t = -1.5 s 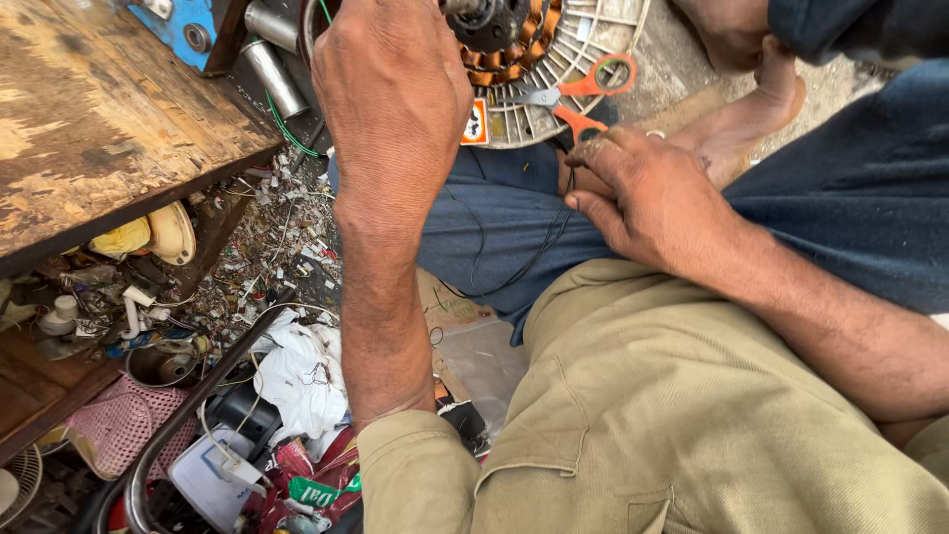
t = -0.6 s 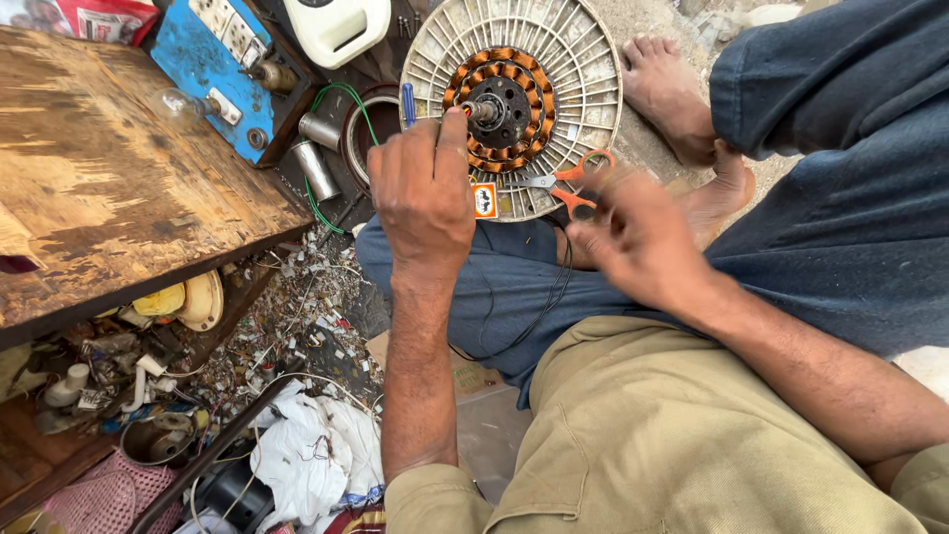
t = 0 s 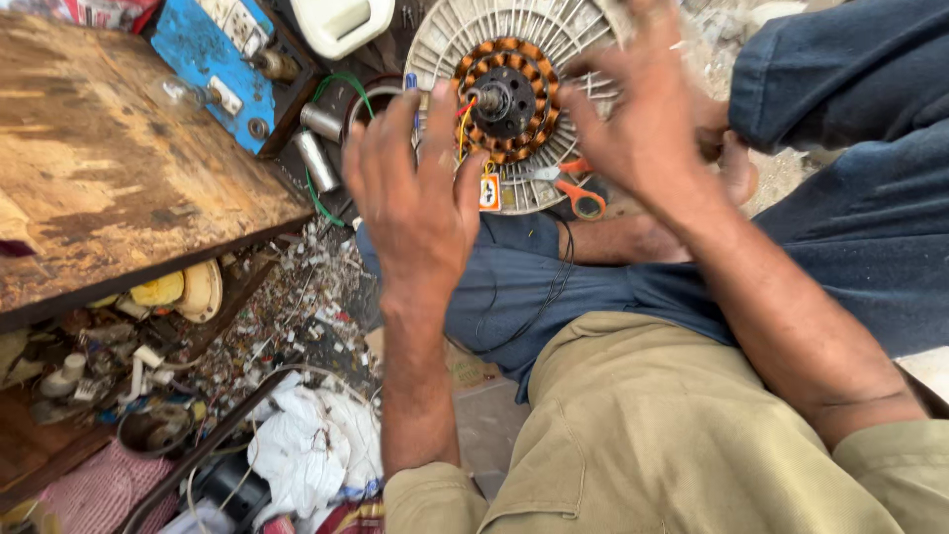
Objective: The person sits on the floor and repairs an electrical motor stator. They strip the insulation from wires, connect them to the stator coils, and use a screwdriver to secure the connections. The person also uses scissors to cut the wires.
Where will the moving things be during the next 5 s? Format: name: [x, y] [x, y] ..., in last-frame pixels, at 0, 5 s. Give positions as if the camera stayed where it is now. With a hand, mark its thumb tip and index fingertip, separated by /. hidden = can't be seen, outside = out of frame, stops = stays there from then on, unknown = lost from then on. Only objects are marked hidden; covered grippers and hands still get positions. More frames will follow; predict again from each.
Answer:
left hand: [475, 169]/[440, 114] [436, 184]/[439, 153]

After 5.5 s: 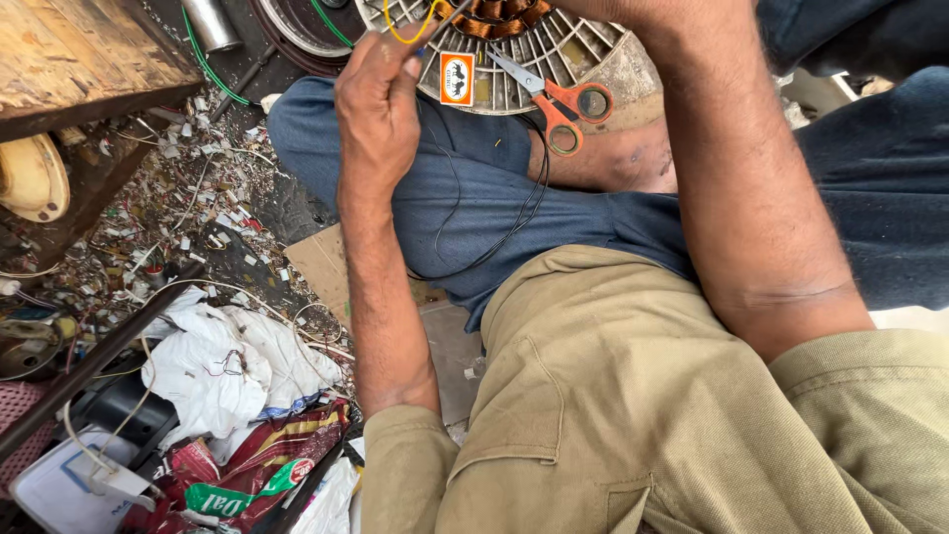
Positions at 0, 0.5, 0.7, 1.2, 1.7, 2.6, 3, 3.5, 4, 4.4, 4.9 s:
blue-handled screwdriver: [424, 44] [391, 175] [331, 128] [402, 23] hidden hidden hidden hidden hidden [378, 13] [378, 13]
left hand: [410, 54]/[422, 19] [370, 187]/[368, 161] [339, 152]/[319, 120] outside [499, 2]/outside outside outside outside [464, 54]/[436, 20] [527, 27]/outside [535, 16]/[511, 4]

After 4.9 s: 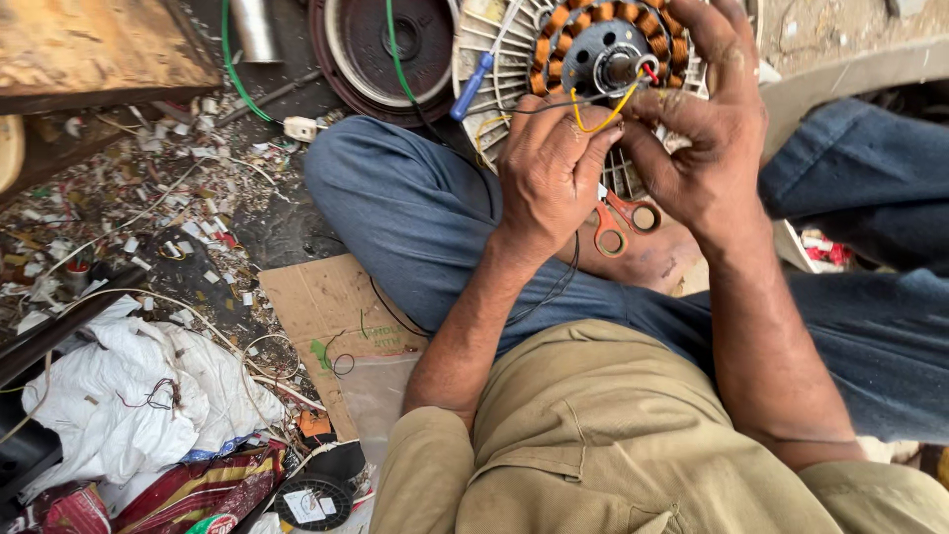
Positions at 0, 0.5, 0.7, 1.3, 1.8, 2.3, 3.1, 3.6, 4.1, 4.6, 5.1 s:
left hand: [616, 127]/[602, 114] [599, 128]/[592, 114] [595, 126]/[585, 112] [577, 111]/[564, 102] [594, 129]/[585, 118] [598, 107]/[590, 98] [609, 118]/[600, 106] [634, 121]/[633, 103] [629, 114]/[631, 96] [633, 116]/[634, 95] [627, 111]/[619, 88]
right hand: [620, 122]/[621, 96] [617, 110]/[624, 89] [617, 106]/[622, 97] [625, 91]/[635, 87] [618, 112]/[625, 91] [615, 131]/[609, 96] [656, 110]/[654, 97] [663, 101]/[664, 98] [669, 76]/[664, 101] [665, 101]/[669, 77] [653, 94]/[660, 97]

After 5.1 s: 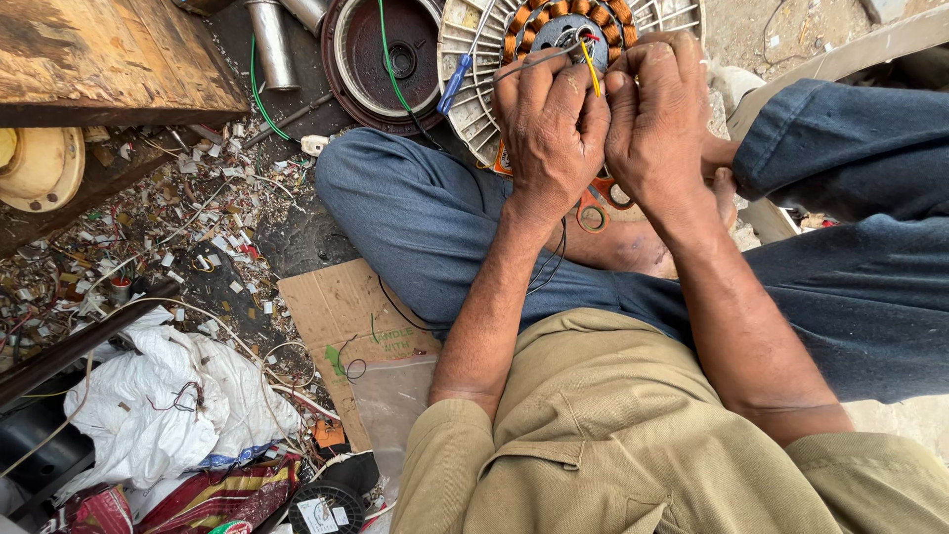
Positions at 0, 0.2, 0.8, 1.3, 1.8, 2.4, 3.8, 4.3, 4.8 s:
orange-handled scissors: [598, 200] [598, 200] [594, 206] hidden hidden hidden [535, 306] [612, 214] [570, 227]
orange and white matchbox: [501, 159] [501, 159] [501, 159] [566, 151] [503, 150] hidden [532, 157] stops
left hand: [599, 89]/[590, 69] [595, 86]/[585, 70] [599, 100]/[599, 76] [591, 120]/[583, 112] [525, 121]/[518, 115] [570, 131]/[578, 101] [536, 122]/[528, 113] [543, 116]/[537, 105] [536, 114]/[535, 105]
right hand: [622, 73]/[628, 75] [622, 74]/[626, 76] [598, 222]/[599, 189] [590, 218]/[590, 177] [588, 234]/[572, 207] [553, 205]/[550, 183] [553, 319]/[547, 302] [608, 211]/[586, 196] [602, 258]/[552, 175]

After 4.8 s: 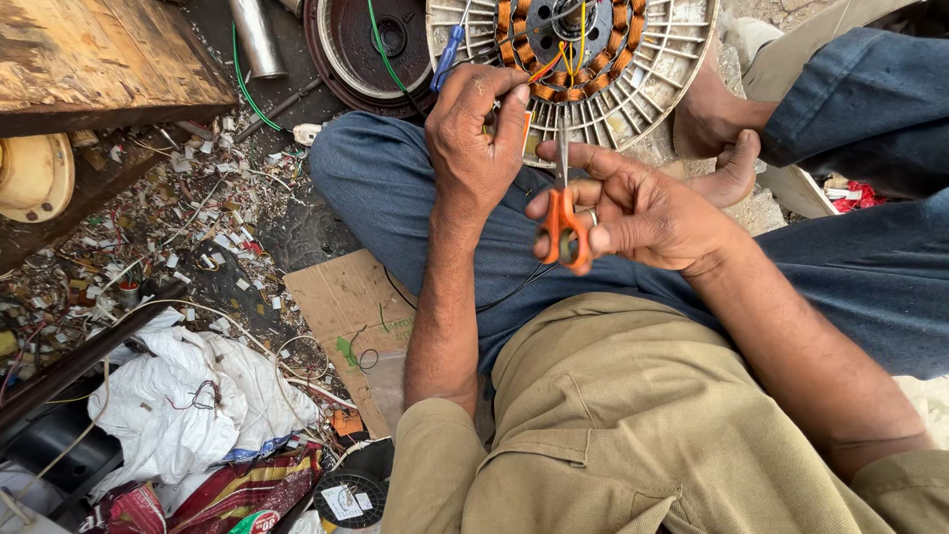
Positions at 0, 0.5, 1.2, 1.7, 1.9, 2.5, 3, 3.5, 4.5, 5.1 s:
orange-handled scissors: [564, 205] [563, 164] [551, 145] [550, 145] [550, 128] [564, 160] [571, 216] [553, 238] [609, 197] [625, 150]
orange and white matchbox: [525, 131] hidden hidden hidden hidden hidden [473, 134] stops
left hand: [519, 86]/[517, 76] [521, 88]/[519, 78] [519, 87]/[515, 75] [518, 83]/[513, 73] [518, 88]/[514, 80] [495, 97]/[491, 88] [32, 294]/[29, 279] outside [479, 124]/[472, 102] [519, 57]/[530, 56]
right hand: [596, 236]/[540, 151] [579, 195]/[545, 148] [566, 173]/[532, 123] [560, 174]/[526, 126] [566, 163]/[528, 116] [568, 188]/[547, 134] [579, 235]/[563, 176] [555, 259]/[547, 200] [602, 222]/[613, 147] [615, 186]/[634, 95]

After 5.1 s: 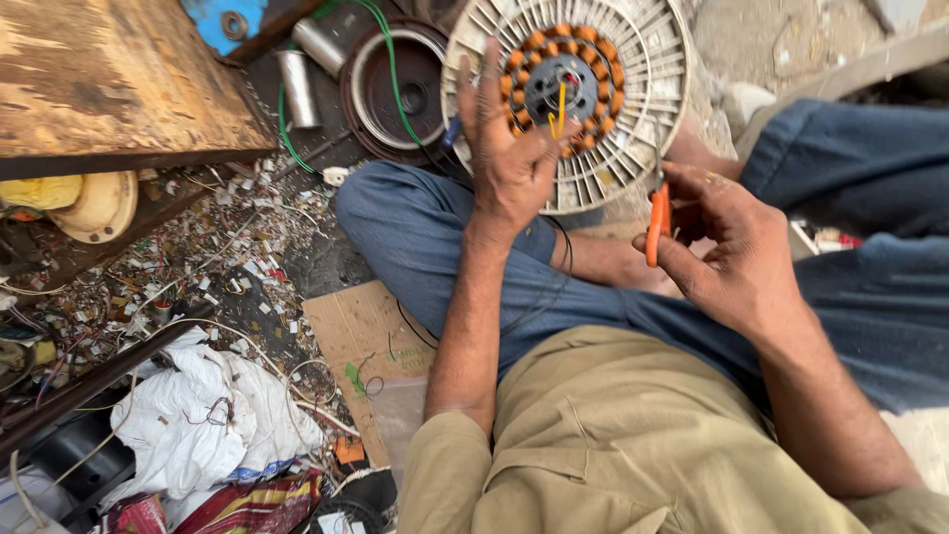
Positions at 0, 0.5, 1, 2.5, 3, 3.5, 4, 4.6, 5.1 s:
orange-handled scissors: [657, 214] [646, 208] [615, 192] [625, 178] [632, 184] [604, 197] [609, 183] stops
left hand: [564, 131]/[575, 131] [597, 129]/[595, 128] [599, 125]/[599, 116] [596, 114]/[603, 109] [601, 121]/[602, 114] [605, 137]/[607, 125] [601, 132]/[604, 119] [602, 118]/[602, 108] [600, 121]/[603, 110]
right hand: [648, 243]/[665, 169] [642, 237]/[651, 165] [616, 222]/[621, 161] [612, 209]/[631, 147] [622, 208]/[645, 146] [625, 223]/[613, 209] [615, 135]/[623, 120] [635, 119]/[638, 118] [614, 121]/[625, 102]

